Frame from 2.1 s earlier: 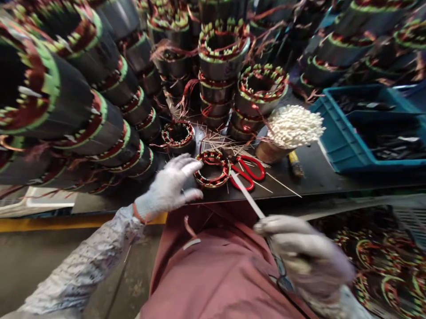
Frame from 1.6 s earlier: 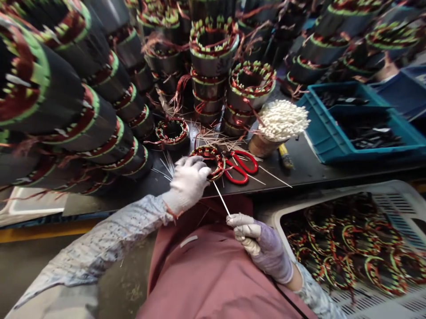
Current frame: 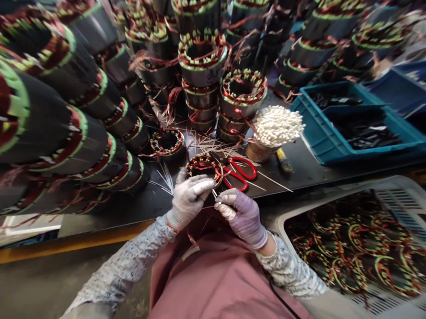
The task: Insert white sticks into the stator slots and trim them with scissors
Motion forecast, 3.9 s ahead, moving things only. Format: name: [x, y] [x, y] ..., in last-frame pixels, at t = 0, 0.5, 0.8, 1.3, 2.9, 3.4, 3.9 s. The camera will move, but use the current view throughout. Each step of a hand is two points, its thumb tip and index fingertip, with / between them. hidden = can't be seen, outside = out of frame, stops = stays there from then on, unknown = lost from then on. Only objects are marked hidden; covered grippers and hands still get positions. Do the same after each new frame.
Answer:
thin white stick: [216, 195] [216, 190] [217, 192] [221, 198] [254, 173] stops
thin white stick: hidden hidden hidden hidden [301, 141] [305, 140] [236, 192]
left hand: [211, 188]/[216, 187] [210, 188]/[216, 187] [211, 189]/[216, 188] [208, 192]/[207, 168] [205, 194]/[215, 188] [207, 194]/[214, 187] [210, 190]/[216, 181]
right hand: [218, 203]/[216, 204] [213, 193]/[214, 197] [214, 192]/[215, 192] [225, 182]/[233, 197] [322, 137]/[308, 141] [323, 139]/[277, 133] [256, 239]/[244, 236]

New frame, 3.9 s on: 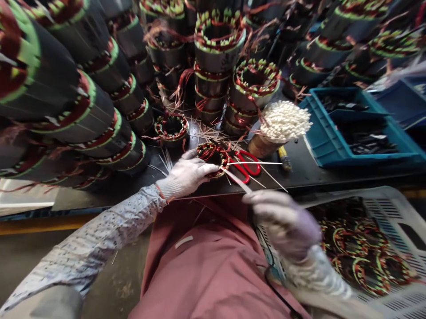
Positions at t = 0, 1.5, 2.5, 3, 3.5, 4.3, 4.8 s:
thin white stick: [238, 181] [217, 187] [215, 166] [244, 149] stops
thin white stick: hidden hidden hidden hidden [320, 124] [220, 194] [220, 194]
left hand: [211, 178]/[218, 169] [216, 173]/[220, 173] [206, 177]/[215, 174] [199, 180]/[207, 169] [190, 171]/[209, 171] [208, 179]/[215, 169] [208, 178]/[216, 168]
right hand: [255, 223]/[245, 219] [221, 190]/[221, 189] [225, 133]/[222, 148] [283, 138]/[288, 134] [342, 127]/[330, 116] [230, 228]/[228, 228] [234, 223]/[230, 223]

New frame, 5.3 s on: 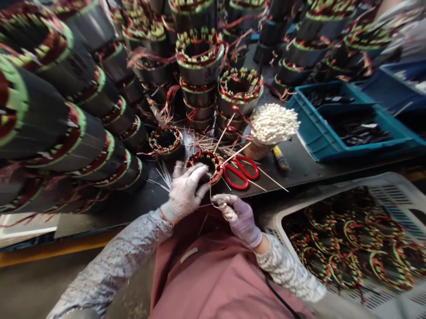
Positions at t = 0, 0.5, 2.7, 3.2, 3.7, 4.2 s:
small copper-wound stator: [204, 168] [203, 167] [203, 169] [199, 176] stops
red-handled scissors: [237, 171] [237, 171] [237, 171] [243, 182] [238, 202] [250, 187]
left hand: [207, 183]/[207, 167] [206, 182]/[205, 164] [204, 188]/[208, 176] [201, 196]/[203, 186] [201, 196]/[204, 188] [194, 192]/[202, 184]
right hand: [217, 201]/[214, 198] [209, 198]/[209, 201] [240, 157]/[224, 154] [242, 182]/[240, 165] [235, 201]/[229, 185] [243, 182]/[239, 169]

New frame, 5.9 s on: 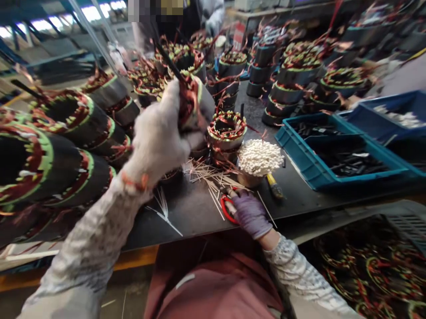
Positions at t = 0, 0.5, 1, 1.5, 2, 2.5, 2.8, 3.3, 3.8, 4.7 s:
small copper-wound stator: [193, 105] [194, 207] [196, 205] [198, 204] [198, 201] [199, 200] stops
thin white stick: hidden hidden hidden hidden hidden hidden [208, 243] [206, 242] [209, 239] [203, 222]
left hand: [201, 138]/[187, 94] [196, 227]/[198, 199] [190, 225]/[193, 218] [192, 222]/[199, 214] [200, 221]/[203, 214] [200, 220]/[205, 206] [203, 218]/[208, 204] [202, 217]/[206, 201] [202, 217]/[206, 201] [203, 214]/[205, 204]
right hand: [230, 202]/[230, 191] [206, 221]/[200, 213] [259, 188]/[263, 181] [259, 173]/[262, 168] [260, 172]/[262, 169] unknown

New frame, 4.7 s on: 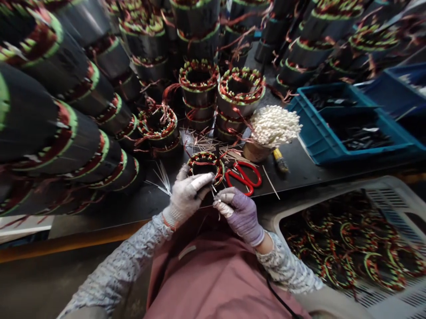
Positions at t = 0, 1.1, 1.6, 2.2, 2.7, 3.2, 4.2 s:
thin white stick: [215, 192] [211, 195] [220, 173] [232, 144] stops
thin white stick: hidden hidden hidden hidden [296, 141] [239, 209] [220, 187]
left hand: [210, 186]/[213, 176] [209, 183]/[212, 173] [198, 186]/[211, 179] [180, 179]/[197, 177] [196, 188]/[206, 180] [202, 190]/[213, 180] [213, 186]/[216, 173]
right hand: [217, 201]/[216, 203] [215, 200]/[220, 203] [248, 147]/[237, 157] [272, 146]/[274, 144] [315, 138]/[308, 136] [270, 241]/[262, 235] [222, 202]/[221, 201]

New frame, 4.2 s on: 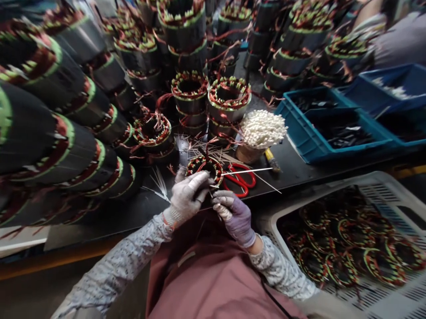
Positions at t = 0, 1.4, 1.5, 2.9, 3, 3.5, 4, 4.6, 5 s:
small copper-wound stator: [204, 173] [202, 175] [202, 173] [195, 171] stops
thin white stick: [214, 189] hidden hidden [234, 163] stops
thin white stick: hidden hidden hidden [240, 194] [217, 201] [212, 206] [209, 203] [205, 195] [205, 189]
left hand: [207, 188]/[210, 176] [196, 190]/[209, 185] [192, 188]/[206, 184] [187, 187]/[202, 176] [188, 184]/[201, 175] [201, 188]/[206, 175] [202, 188]/[206, 174] [202, 187]/[205, 181] [199, 186]/[203, 180]

